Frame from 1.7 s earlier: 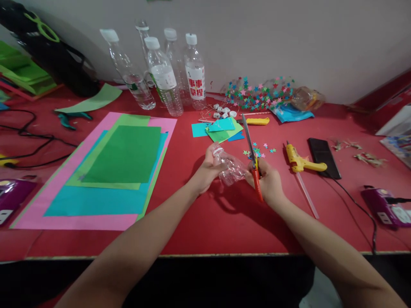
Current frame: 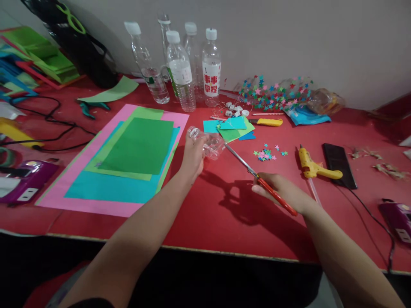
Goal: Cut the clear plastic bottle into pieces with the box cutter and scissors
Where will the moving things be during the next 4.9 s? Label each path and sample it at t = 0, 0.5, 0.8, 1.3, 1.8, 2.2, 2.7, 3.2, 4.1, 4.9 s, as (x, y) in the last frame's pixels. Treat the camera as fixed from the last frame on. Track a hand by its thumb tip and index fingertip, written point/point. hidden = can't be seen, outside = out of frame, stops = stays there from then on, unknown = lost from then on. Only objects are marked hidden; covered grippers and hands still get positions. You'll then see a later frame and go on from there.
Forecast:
clear plastic bottle piece: (208, 144) (210, 145) (212, 146) (213, 147) (213, 146) (213, 146) (212, 145) (215, 147) (217, 148) (220, 149)
scissors with red and yellow handles: (257, 177) (254, 181) (252, 181) stops
left hand: (212, 134)/(205, 134) (213, 134)/(206, 136) (216, 135)/(207, 136) (215, 137)/(206, 135) (215, 137)/(207, 137) (214, 137)/(206, 137) (213, 135)/(203, 134) (214, 137)/(204, 134) (218, 138)/(206, 136) (222, 138)/(208, 136)
right hand: (248, 188)/(261, 191) (245, 194)/(263, 196) (244, 194)/(261, 197) (244, 193)/(260, 196) (244, 192)/(258, 196) (245, 191)/(259, 196) (242, 189)/(259, 195) (241, 189)/(257, 196) stops

